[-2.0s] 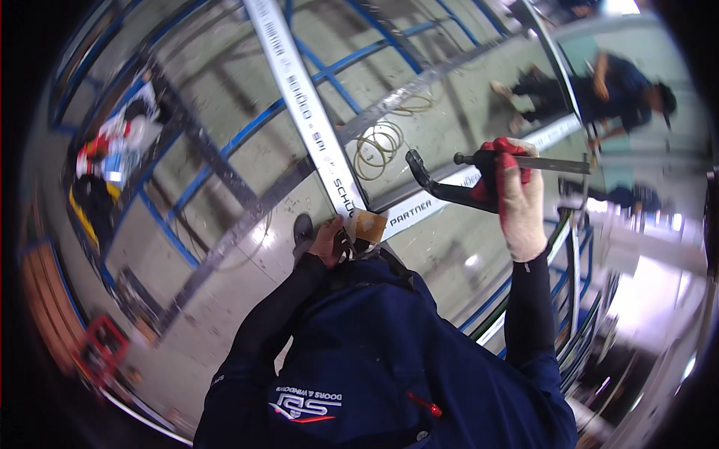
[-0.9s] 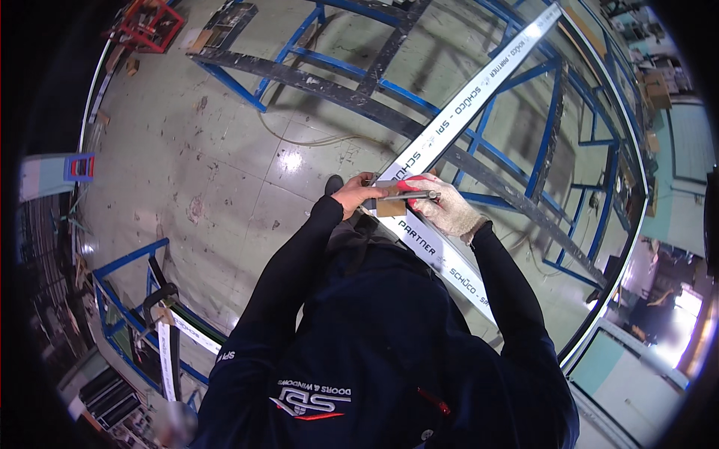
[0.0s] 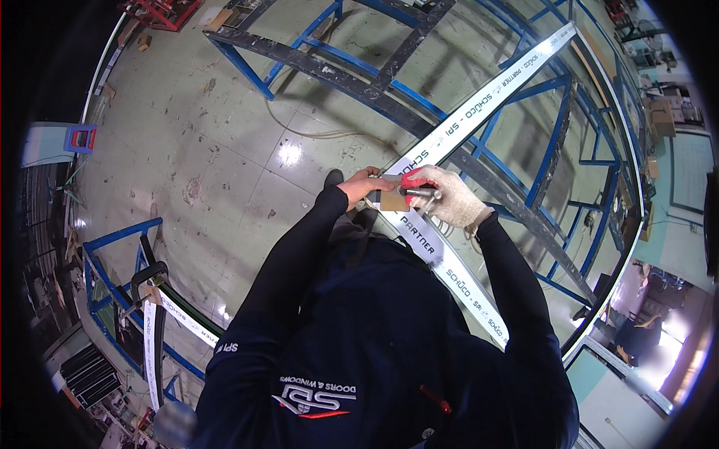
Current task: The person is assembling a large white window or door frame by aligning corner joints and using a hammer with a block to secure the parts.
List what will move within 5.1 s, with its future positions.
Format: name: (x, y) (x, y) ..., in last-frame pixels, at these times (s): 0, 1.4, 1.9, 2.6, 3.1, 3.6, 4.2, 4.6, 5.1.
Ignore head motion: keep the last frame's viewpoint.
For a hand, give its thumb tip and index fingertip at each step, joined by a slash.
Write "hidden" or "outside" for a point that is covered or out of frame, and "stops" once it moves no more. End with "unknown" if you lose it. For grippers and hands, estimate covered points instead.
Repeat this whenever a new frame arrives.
right hand: (412, 204)/(406, 183) (410, 212)/(408, 189) (409, 212)/(406, 189) (405, 211)/(404, 189) (409, 211)/(403, 185) (409, 212)/(402, 191) (407, 215)/(401, 194) stops

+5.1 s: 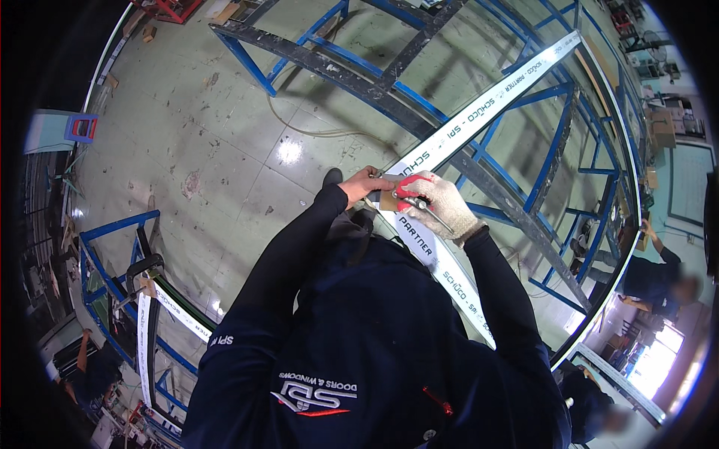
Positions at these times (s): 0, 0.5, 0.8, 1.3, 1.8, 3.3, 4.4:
left hand: (390, 182)/(385, 179) (442, 237)/(413, 196) (448, 244)/(424, 192) (442, 250)/(436, 204) (445, 143)/(443, 148) (451, 212)/(424, 210) (412, 175)/(428, 176)
right hand: (402, 215)/(401, 193) (410, 202)/(411, 190) (414, 204)/(412, 189) (416, 208)/(412, 194) (471, 228)/(485, 218) (421, 186)/(401, 189) (360, 254)/(359, 245)

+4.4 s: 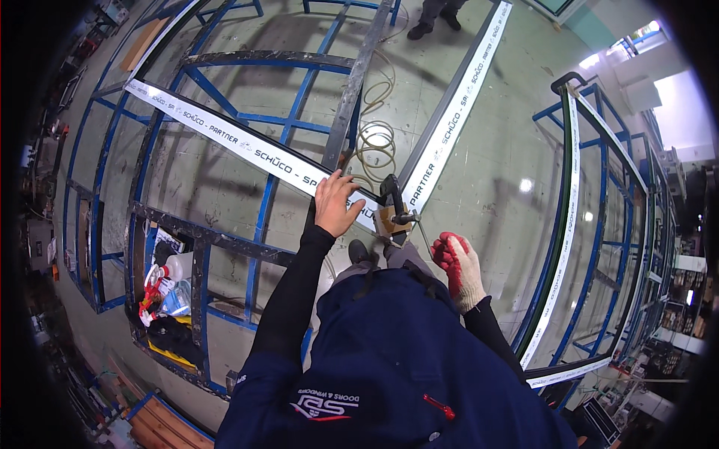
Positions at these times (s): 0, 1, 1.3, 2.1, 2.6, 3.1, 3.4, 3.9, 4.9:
black C-clamp: (393, 200) (393, 200) (393, 200) (395, 201) (393, 204) (399, 214) (400, 220) (399, 214) (397, 202)
left hand: (361, 204)/(356, 188) (396, 238)/(341, 208) (398, 238)/(347, 205) (381, 147)/(386, 177) (394, 153)/(389, 171) (397, 162)/(395, 185) (394, 158)/(393, 182) (390, 170)/(391, 171) (395, 239)/(388, 229)
right hand: (453, 236)/(444, 236) (445, 239)/(436, 239) (443, 222)/(431, 218) (386, 201)/(385, 219) (393, 222)/(392, 199) (413, 255)/(401, 228) (398, 253)/(402, 228) (365, 233)/(394, 221) (442, 247)/(447, 238)

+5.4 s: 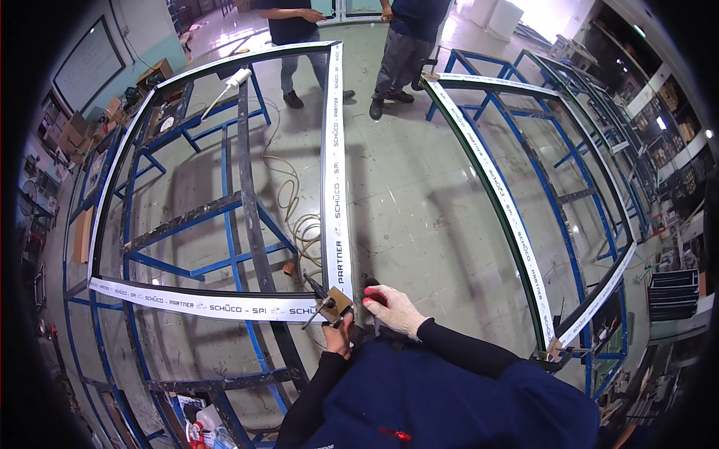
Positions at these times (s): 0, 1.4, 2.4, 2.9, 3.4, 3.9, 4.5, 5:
left hand: (350, 315)/(346, 312) (344, 313)/(343, 313) (350, 312)/(345, 309) (317, 312)/(302, 300) (326, 271)/(315, 267) (324, 280)/(312, 272) (324, 270)/(313, 275) (321, 272)/(311, 273)
right hand: (368, 303)/(370, 291) (368, 310)/(370, 304) (362, 312)/(363, 305) (323, 291)/(320, 291) (313, 300)/(315, 300) (338, 308)/(314, 303) (332, 359)/(316, 336) (322, 317)/(317, 273)

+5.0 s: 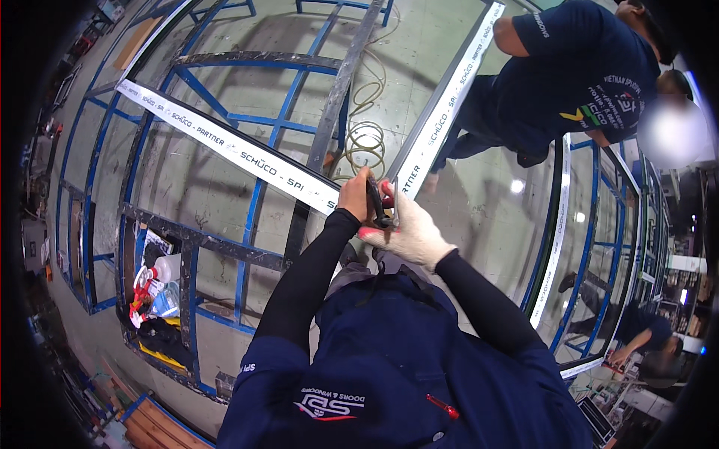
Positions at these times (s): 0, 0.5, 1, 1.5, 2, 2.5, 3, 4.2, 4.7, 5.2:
black C-clamp: (375, 203) (378, 199) (372, 190) (394, 124) (484, 244) (442, 334) (446, 307) hidden (451, 261) (389, 283)
grey square plate: hidden hidden hidden (331, 266) (374, 221) (368, 219) (354, 217) (365, 269) (237, 315) (167, 308)
left hand: (382, 184)/(369, 179) (355, 196)/(348, 181) (361, 238)/(363, 230) (313, 260)/(319, 260) (376, 210)/(360, 207) (375, 222)/(358, 198) (352, 211)/(364, 201) (350, 263)/(361, 254) (229, 323)/(231, 315) (169, 310)/(164, 317)
right hand: (371, 232)/(390, 184) (377, 207)/(374, 192) (367, 198)/(366, 193) (429, 145)/(418, 138) (496, 233)/(491, 237) (438, 326)/(435, 332) (449, 285)/(446, 291) (454, 279)/(454, 285) (442, 256)/(444, 262) (430, 287)/(431, 290)

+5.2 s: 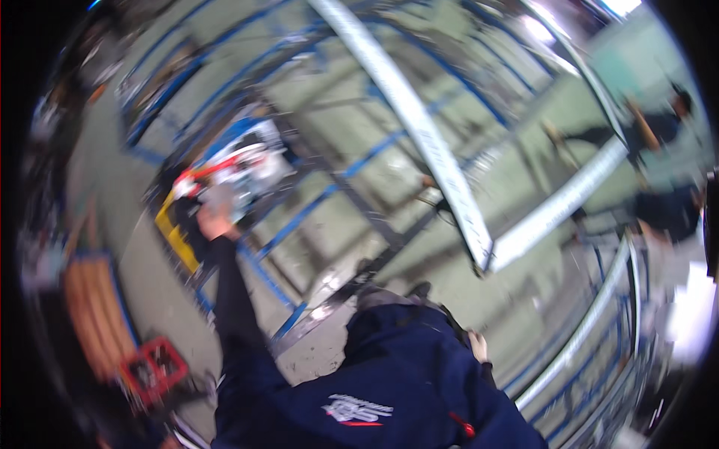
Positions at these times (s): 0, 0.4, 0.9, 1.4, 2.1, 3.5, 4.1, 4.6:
black C-clamp: (453, 308) (399, 288) (294, 242) hidden hidden hidden hidden hidden
left hand: (221, 203)/(208, 205) (246, 205)/(238, 199) (297, 237)/(301, 246) (184, 210)/(179, 205) (334, 260)/(331, 244) (372, 313)/(385, 291) (375, 318)/(392, 297) (392, 317)/(413, 299)
right hand: (470, 329)/(466, 333) (454, 318)/(458, 305) (410, 258)/(422, 211) (447, 299)/(451, 290) (460, 348)/(460, 350) (514, 394)/(514, 407) (512, 394)/(513, 407) unknown

